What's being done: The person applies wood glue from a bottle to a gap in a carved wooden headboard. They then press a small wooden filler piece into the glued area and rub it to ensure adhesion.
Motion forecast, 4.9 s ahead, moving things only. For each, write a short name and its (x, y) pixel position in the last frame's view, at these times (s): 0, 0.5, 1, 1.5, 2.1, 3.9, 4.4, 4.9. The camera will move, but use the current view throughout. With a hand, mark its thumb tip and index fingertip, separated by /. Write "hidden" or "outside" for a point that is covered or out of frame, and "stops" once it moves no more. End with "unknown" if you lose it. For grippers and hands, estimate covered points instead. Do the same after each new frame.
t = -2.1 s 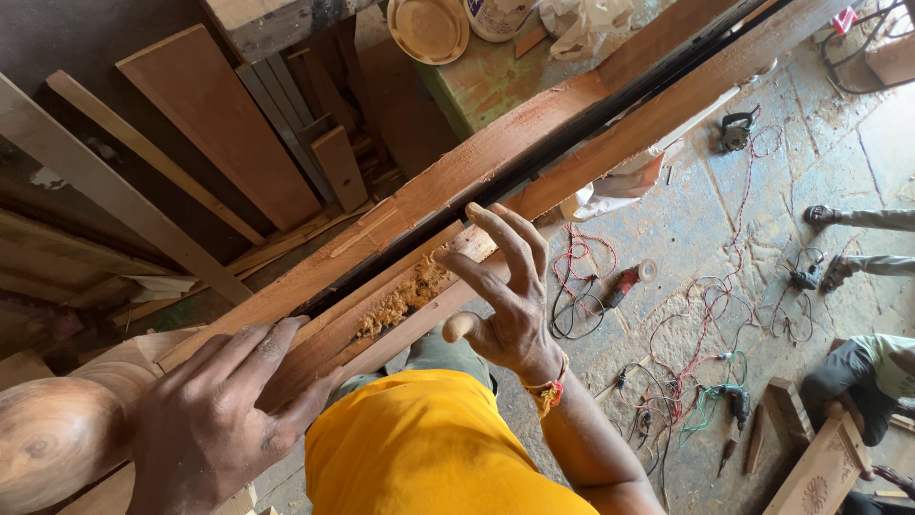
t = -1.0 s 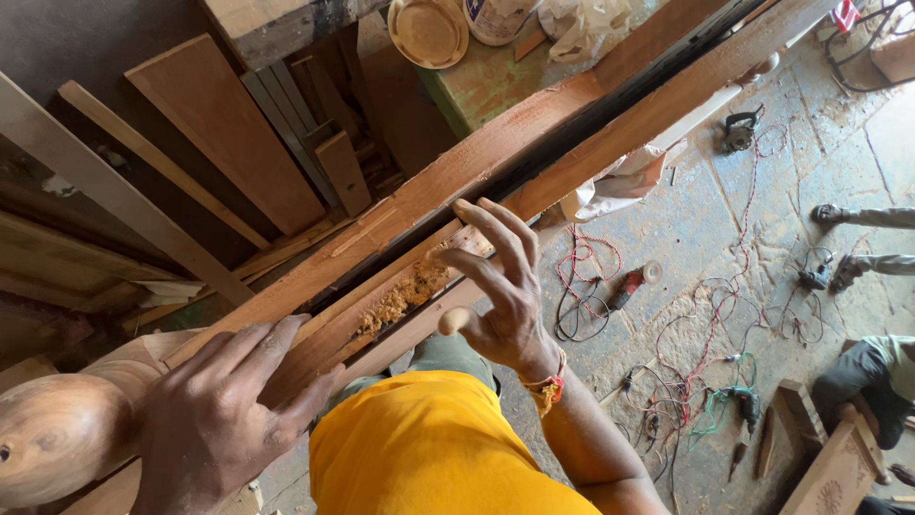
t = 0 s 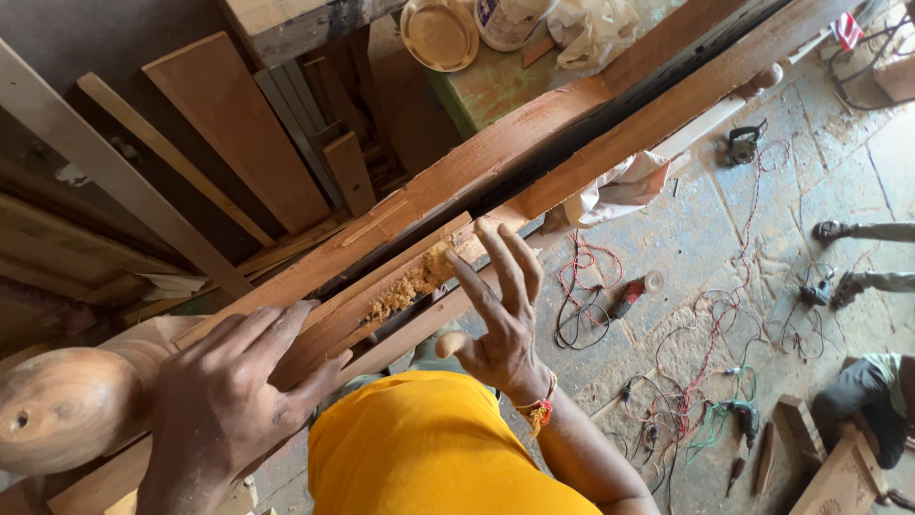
right hand: (435, 348)/(448, 259) (431, 346)/(436, 258) (418, 351)/(430, 268) (431, 379)/(435, 288) (407, 358)/(422, 277) (407, 282)/(414, 234) (444, 277)/(447, 218) (409, 301)/(435, 236)

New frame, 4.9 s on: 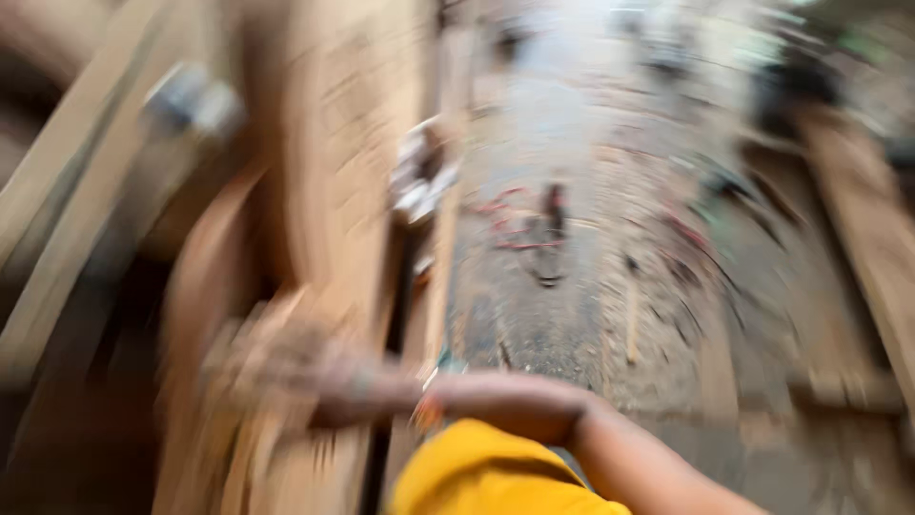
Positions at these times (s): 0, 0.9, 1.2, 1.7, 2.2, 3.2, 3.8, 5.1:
thin wooden filler strip: hidden (198, 487) (192, 491) (194, 491) (190, 495) (184, 492) (181, 500) (182, 506)
left hand: (220, 424)/(145, 428) outside outside outside outside outside outside outside
right hand: (281, 442)/(237, 385) outside/(211, 424) outside/(211, 432) outside/(192, 452) outside/(205, 442) outside/(208, 448) outside/(195, 494) outside/(185, 495)

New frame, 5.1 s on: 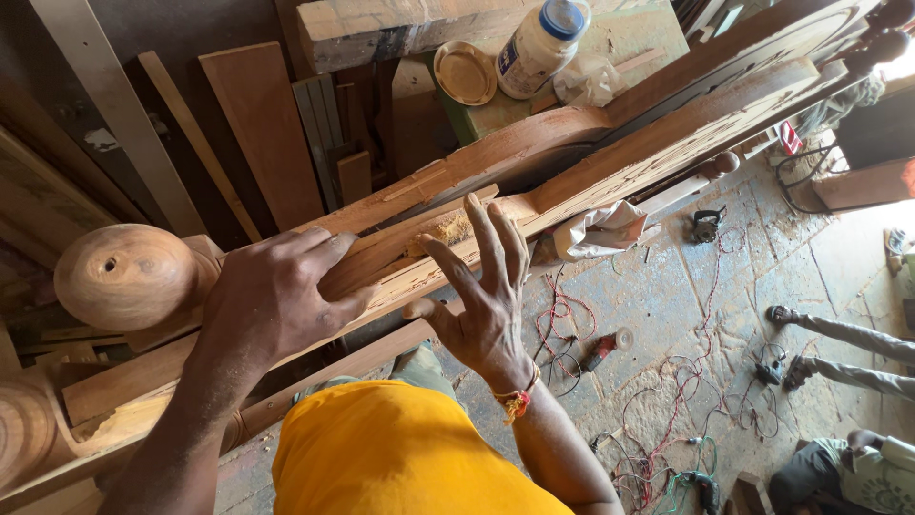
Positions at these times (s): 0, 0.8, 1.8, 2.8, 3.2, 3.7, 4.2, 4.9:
right hand: (402, 305)/(425, 236) (401, 297)/(419, 232) (392, 304)/(412, 238) (388, 338)/(402, 259) (398, 322)/(415, 251) (402, 307)/(421, 246) (394, 316)/(410, 246) (423, 294)/(442, 224)

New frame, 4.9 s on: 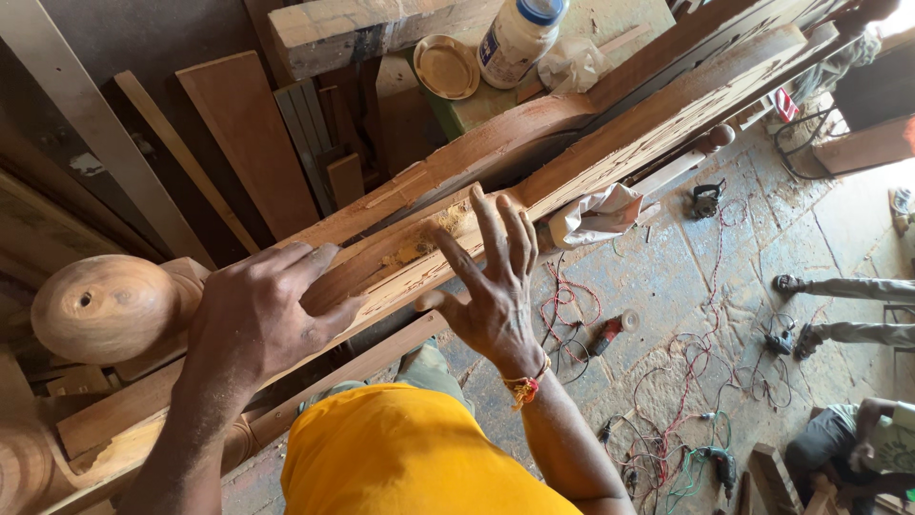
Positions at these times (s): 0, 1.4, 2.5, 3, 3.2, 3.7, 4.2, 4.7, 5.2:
thin wooden filler strip: (369, 240) (374, 237) (373, 236) (374, 235) (374, 235) (364, 239) (342, 230) (324, 244) (360, 233)
left hand: (359, 305)/(327, 252) (359, 302)/(330, 250) (360, 300)/(331, 249) (360, 298)/(331, 249) (358, 298)/(329, 250) (346, 300)/(316, 249) (294, 321)/(329, 291) (320, 306)/(323, 258) (379, 272)/(328, 225)
right hand: (413, 300)/(427, 227) (435, 284)/(454, 221) (434, 262)/(460, 210) (428, 271)/(448, 216) (433, 273)/(448, 219) (419, 257)/(450, 214) (462, 263)/(480, 236) (622, 209)/(623, 204) (579, 193)/(579, 190)

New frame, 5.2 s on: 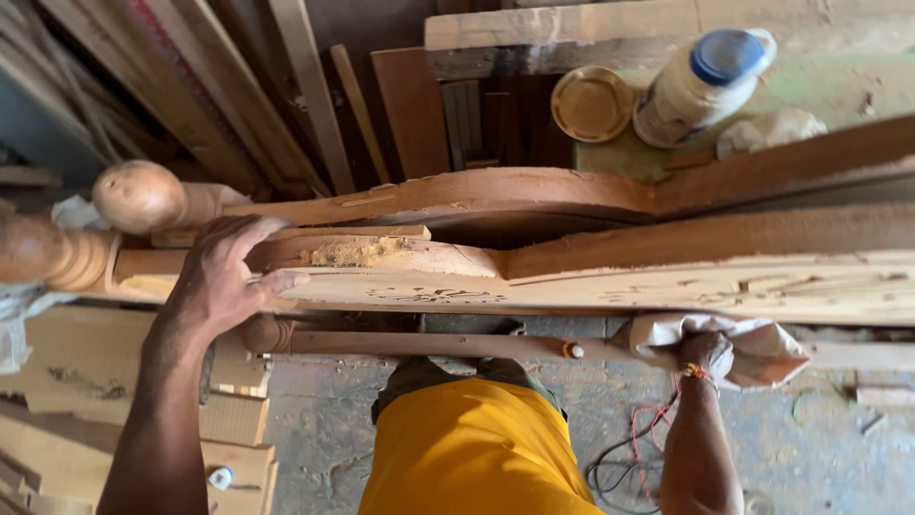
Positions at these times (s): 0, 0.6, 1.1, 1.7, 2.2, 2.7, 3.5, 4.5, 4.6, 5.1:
thin wooden filler strip: (317, 232) (319, 232) (323, 231) (333, 229) (321, 232) (329, 232) (335, 255) (333, 274) stops
left hand: (314, 275)/(290, 211) (322, 271)/(295, 209) (320, 275)/(295, 212) (292, 277)/(278, 239) (300, 281)/(281, 225) (305, 282)/(293, 223) (303, 293)/(293, 242) (280, 308)/(286, 254) stops
right hand: (695, 315)/(699, 310) (690, 303)/(697, 301) (738, 311)/(744, 312) (751, 352)/(754, 338) (743, 327)/(748, 325) (826, 361)/(835, 363) (356, 299)/(393, 249) (345, 331)/(388, 269) (345, 332)/(391, 267) (363, 323)/(416, 269)

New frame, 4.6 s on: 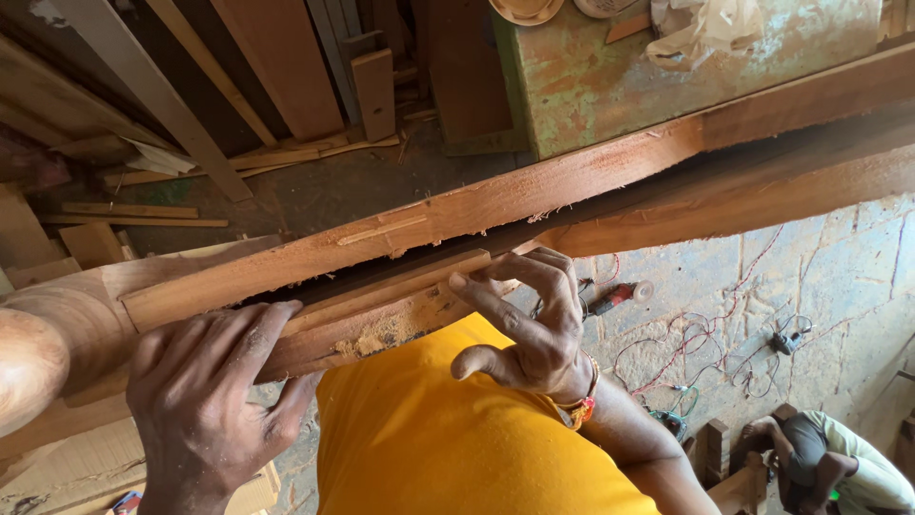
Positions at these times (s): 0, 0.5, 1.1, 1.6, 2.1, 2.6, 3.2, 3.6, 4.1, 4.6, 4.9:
thin wooden filler strip: (350, 298) (352, 297) (351, 294) (351, 294) (353, 286) (348, 271) (341, 270) (334, 264) (335, 255) (335, 250) (323, 243)
left hand: (305, 362)/(281, 301) (305, 363)/(283, 303) (304, 360)/(283, 301) (307, 359)/(283, 299) (316, 351)/(283, 294) (322, 338)/(279, 284) (323, 335)/(279, 278) (325, 324)/(282, 273) (315, 311)/(292, 261) (328, 306)/(287, 260) (321, 304)/(270, 249)
right hand: (444, 377)/(456, 282) (465, 362)/(484, 273) (448, 366)/(464, 279) (448, 364)/(459, 281) (445, 357)/(458, 274) (463, 353)/(497, 259) (428, 373)/(443, 287) (385, 386)/(400, 284) (307, 384)/(310, 310) (386, 340)/(438, 282) (396, 343)/(451, 276)

